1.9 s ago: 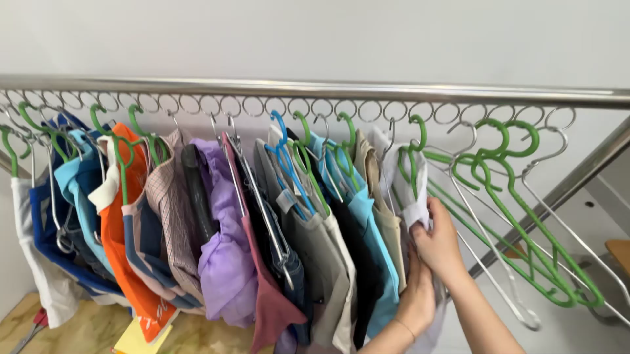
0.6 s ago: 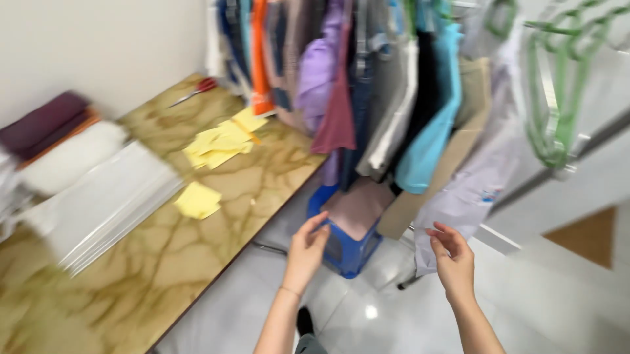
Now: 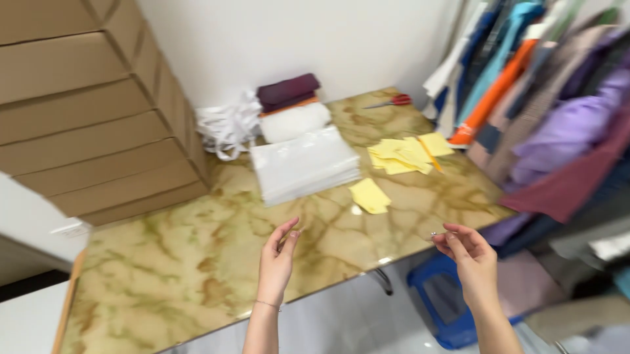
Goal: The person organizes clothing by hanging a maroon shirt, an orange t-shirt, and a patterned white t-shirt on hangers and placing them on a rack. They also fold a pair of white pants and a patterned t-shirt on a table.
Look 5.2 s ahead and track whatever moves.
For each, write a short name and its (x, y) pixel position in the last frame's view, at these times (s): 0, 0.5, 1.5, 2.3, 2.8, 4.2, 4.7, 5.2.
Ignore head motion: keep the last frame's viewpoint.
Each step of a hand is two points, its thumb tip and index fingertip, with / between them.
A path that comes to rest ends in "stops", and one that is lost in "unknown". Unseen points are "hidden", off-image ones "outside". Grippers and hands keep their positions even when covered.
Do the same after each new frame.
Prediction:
maroon collared shirt: (288, 90) (288, 90) (287, 92) (342, 150) (471, 239) outside outside outside
left hand: (295, 232)/(298, 221) (227, 199)/(232, 190) (248, 165)/(252, 161) (320, 170)/(319, 160) (442, 250)/(450, 249) (554, 217)/(585, 213) outside outside
right hand: (451, 234)/(446, 227) (370, 182)/(368, 175) (309, 88)/(313, 95) (397, 162)/(396, 155) (554, 305)/outside outside outside outside

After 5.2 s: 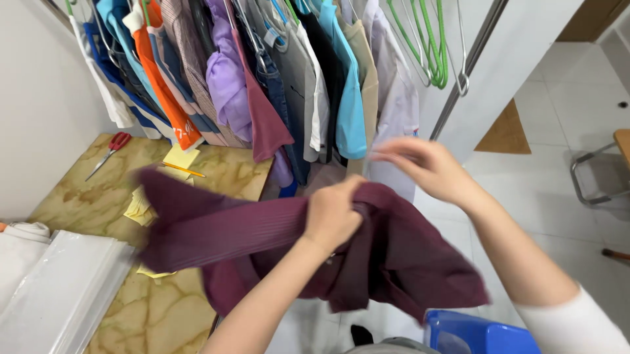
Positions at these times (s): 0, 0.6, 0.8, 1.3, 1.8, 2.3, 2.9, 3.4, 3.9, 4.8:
maroon collared shirt: (325, 246) (323, 198) (311, 202) (388, 238) (431, 239) (359, 179) (349, 121) (343, 162) (343, 202) (357, 223)
silver wire hanger: (415, 39) (415, 39) (415, 39) (415, 39) (415, 39) (415, 39) (412, 18) (459, 117) (462, 233) (458, 190)
left hand: (352, 203)/(369, 185) (290, 169)/(282, 154) (284, 169)/(268, 154) (307, 209)/(297, 193) (359, 190)/(369, 178) (340, 111)/(343, 102) (333, 80)/(325, 96) (333, 95)/(331, 102) (327, 132)/(327, 124) (338, 178)/(307, 171)
right hand: (390, 158)/(373, 152) (376, 286)/(361, 218) (361, 239)/(354, 211) (395, 154)/(395, 157) (442, 185)/(436, 186) (437, 120)/(430, 116) (415, 31)/(419, 50) (496, 191)/(490, 179) (514, 286)/(486, 254) (463, 235)/(455, 215)

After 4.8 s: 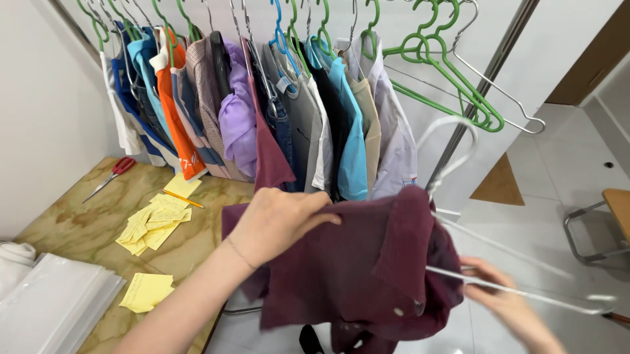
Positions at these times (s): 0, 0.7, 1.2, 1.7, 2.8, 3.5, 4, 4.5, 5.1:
maroon collared shirt: (354, 265) (362, 247) (414, 246) (518, 291) (397, 157) (394, 143) (396, 143) (373, 229) (373, 229)
silver wire hanger: (453, 241) (359, 184) (446, 204) outside (399, 70) (390, 40) stops
left hand: (340, 222)/(311, 213) (270, 205)/(295, 180) (313, 185)/(344, 179) (397, 200)/(390, 196) (386, 137)/(382, 133) (396, 159)/(399, 148) (408, 206)/(413, 201) (356, 249)/(346, 231) outside
right hand: (458, 285)/(451, 263) (465, 226)/(476, 244) (533, 253)/(566, 195) outside (394, 172)/(394, 147) (393, 114)/(397, 94) (402, 191)/(399, 194) (422, 255)/(444, 237) (267, 267)/(260, 261)

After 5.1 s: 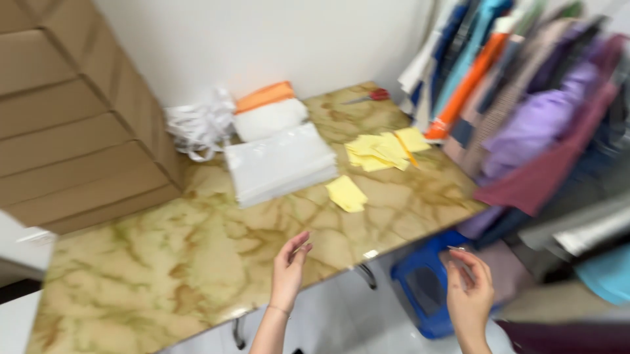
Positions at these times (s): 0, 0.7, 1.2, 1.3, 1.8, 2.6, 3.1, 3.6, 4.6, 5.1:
orange printed t-shirt: (264, 96) (264, 96) (265, 102) (265, 103) (265, 81) (322, 188) (458, 256) outside outside outside
left hand: (305, 246)/(306, 234) (232, 172)/(238, 168) (238, 144)/(242, 140) (236, 142)/(240, 139) (234, 139)/(235, 136) (316, 176)/(322, 178) (477, 259)/(485, 250) outside (627, 179)/outside outside
right hand: (454, 264)/(453, 254) (331, 133)/(341, 125) (287, 89)/(299, 105) (280, 89)/(298, 105) (282, 66)/(286, 72) (348, 187)/(354, 191) (492, 274)/(501, 257) outside outside outside

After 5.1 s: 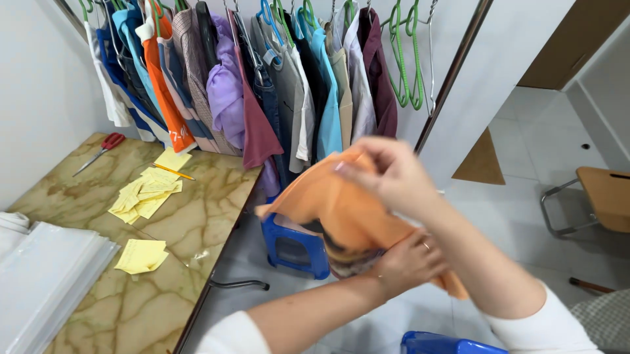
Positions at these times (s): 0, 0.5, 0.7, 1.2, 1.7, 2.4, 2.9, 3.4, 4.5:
orange printed t-shirt: (349, 216) (360, 251) (338, 247) (279, 251) (253, 255) (392, 262) (396, 261) (385, 192) (347, 164)
green plastic hanger: (398, 54) (398, 54) (398, 54) (398, 54) (398, 54) (398, 54) (398, 54) (398, 54) (437, 117)
left hand: (424, 284)/(447, 258) (380, 186)/(386, 190) (352, 174)/(360, 186) (241, 172)/(259, 173) (158, 170)/(178, 172) (368, 211)/(356, 223) (401, 205)/(395, 191) (371, 136)/(371, 141) (348, 125)/(355, 123)
right hand: (339, 168)/(347, 170) (442, 256)/(440, 230) (398, 249)/(395, 220) (355, 219)/(339, 203) (330, 226)/(331, 214) (384, 232)/(376, 237) (411, 213)/(421, 229) (399, 162)/(403, 180) (455, 155)/(443, 158)

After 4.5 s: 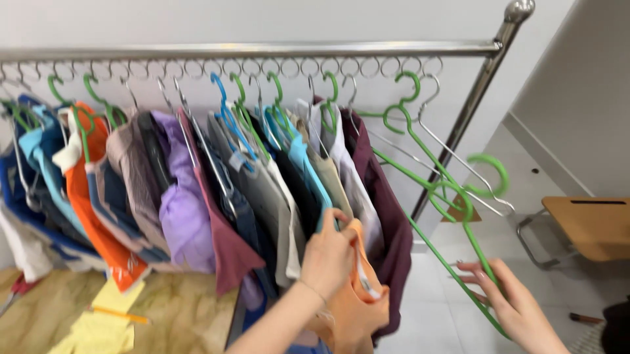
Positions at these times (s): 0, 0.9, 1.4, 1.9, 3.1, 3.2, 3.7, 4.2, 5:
orange printed t-shirt: (354, 300) outside outside outside outside outside outside (453, 264) (392, 202)
green plastic hanger: (448, 226) outside outside outside outside outside (626, 329) (434, 170) (371, 131)
left hand: (345, 245)/(352, 240) outside/(466, 350) outside outside outside/(437, 340) outside/(445, 324) (443, 303)/(422, 276) (406, 207)/(393, 195) (411, 251)/(418, 251)
right hand: (481, 274)/(463, 271) outside outside outside outside outside outside (456, 218)/(452, 214) (402, 226)/(401, 228)

